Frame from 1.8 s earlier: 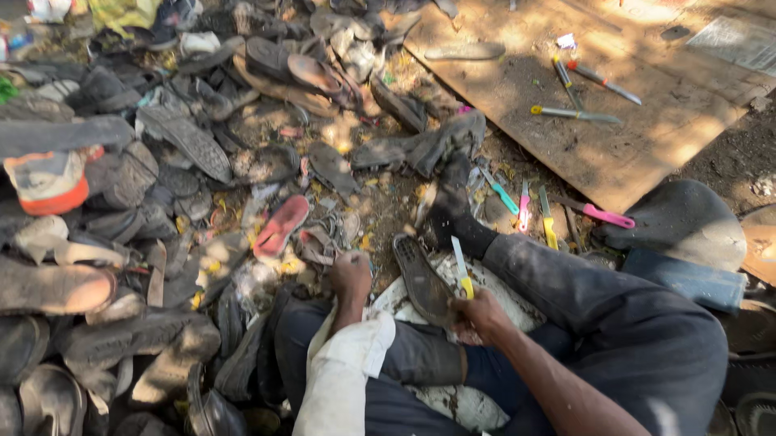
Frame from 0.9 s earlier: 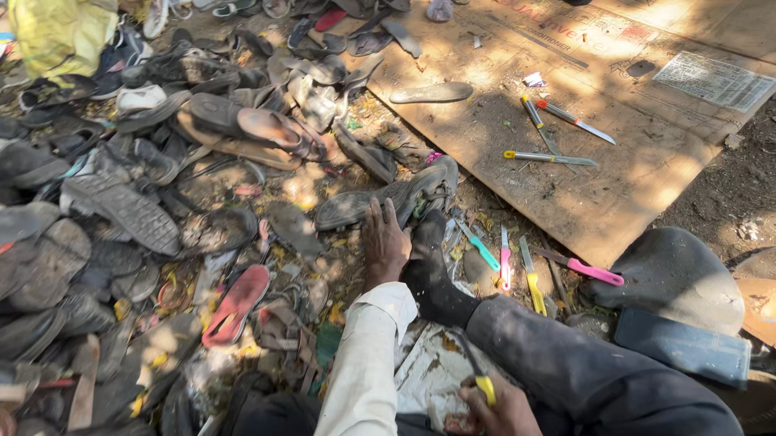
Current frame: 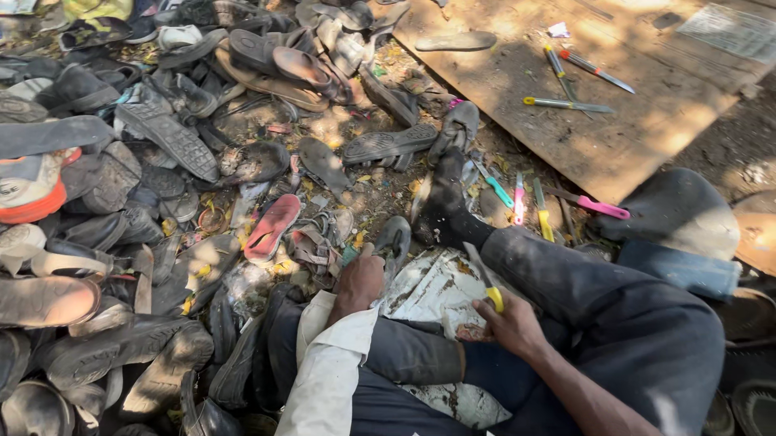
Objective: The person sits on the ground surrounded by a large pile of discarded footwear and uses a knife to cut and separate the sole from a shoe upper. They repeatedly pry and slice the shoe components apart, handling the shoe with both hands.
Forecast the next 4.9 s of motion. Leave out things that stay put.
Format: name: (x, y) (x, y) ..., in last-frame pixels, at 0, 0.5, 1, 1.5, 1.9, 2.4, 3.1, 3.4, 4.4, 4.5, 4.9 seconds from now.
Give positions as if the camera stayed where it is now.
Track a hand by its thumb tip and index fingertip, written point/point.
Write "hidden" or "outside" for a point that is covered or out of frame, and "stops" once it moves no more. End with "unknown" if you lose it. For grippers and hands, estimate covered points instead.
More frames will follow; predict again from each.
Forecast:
yellow-handled knife: (487, 283) (460, 295) (427, 268) (411, 266) (438, 182) (441, 279) (426, 270) (415, 264) (427, 313) (433, 305) (434, 304)
worn grey shoe: (389, 252) (388, 243) (397, 245) (394, 256) (397, 254) (398, 253) (398, 247) (400, 255) (412, 253) (416, 254) (422, 254)
left hand: (379, 268)/(377, 268) (372, 265)/(372, 267) (396, 264)/(386, 264) (361, 243)/(363, 258) (403, 277)/(394, 280) (401, 271)/(397, 265) (398, 263)/(398, 258) (400, 260)/(391, 260) (427, 267)/(426, 267) (430, 265)/(431, 265) (439, 255)/(446, 260)
right hand: (474, 302)/(485, 310) (448, 315)/(460, 319) (412, 291)/(423, 293) (424, 297)/(435, 295) (418, 195)/(428, 210) (451, 292)/(454, 286) (434, 278)/(438, 288) (418, 270)/(419, 272) (430, 325)/(434, 325) (429, 310)/(431, 315) (432, 308)/(434, 313)

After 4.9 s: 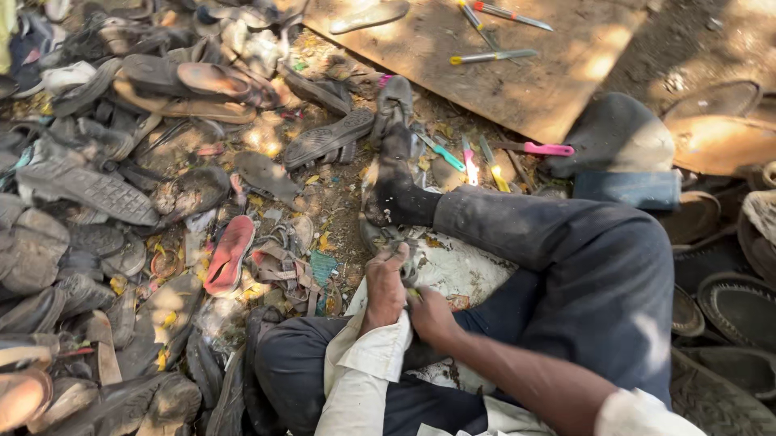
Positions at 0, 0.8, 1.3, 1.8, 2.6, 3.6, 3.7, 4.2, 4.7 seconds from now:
yellow-handled knife: (411, 293) (456, 293) (417, 296) (417, 279) (399, 263) (409, 324) (409, 321) (424, 272) (423, 300)
worn grey shoe: (388, 246) (400, 238) (401, 242) (408, 246) (375, 256) (362, 266) (367, 269) (380, 247) (379, 253)
left hand: (402, 245)/(410, 248) (415, 257)/(411, 259) (421, 250)/(413, 252) (404, 267)/(409, 257) (372, 245)/(365, 247) (356, 245)/(356, 244) (366, 250)/(360, 251) (405, 256)/(390, 255) (393, 255)/(396, 260)
right hand: (410, 298)/(414, 302) (460, 309)/(455, 316) (414, 311)/(418, 307) (416, 285)/(420, 284) (402, 272)/(405, 268) (413, 331)/(411, 330) (416, 330)/(410, 329) (423, 280)/(420, 269) (430, 310)/(433, 307)

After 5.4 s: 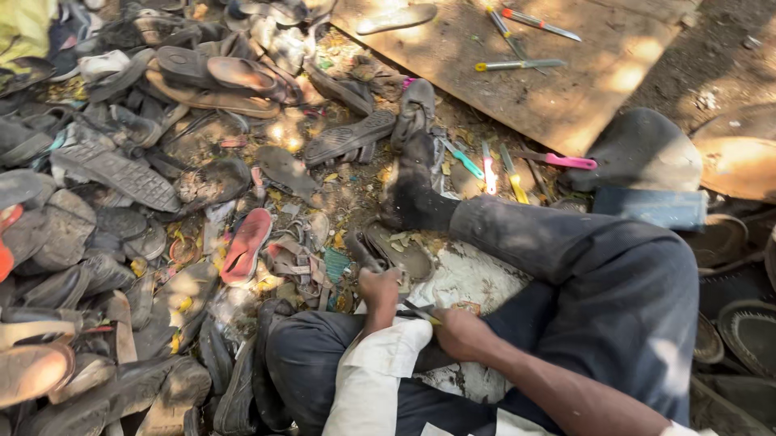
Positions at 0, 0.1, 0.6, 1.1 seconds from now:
yellow-handled knife: (424, 315) (432, 320) (443, 278) hidden
worn grey shoe: (378, 253) (370, 252) (370, 237) (350, 237)
left hand: (393, 269)/(378, 272) (392, 265)/(376, 265) (380, 258)/(367, 254) (374, 257)/(365, 256)
right hand: (439, 326)/(435, 322) (452, 330)/(451, 324) (452, 290)/(454, 279) (396, 253)/(394, 249)

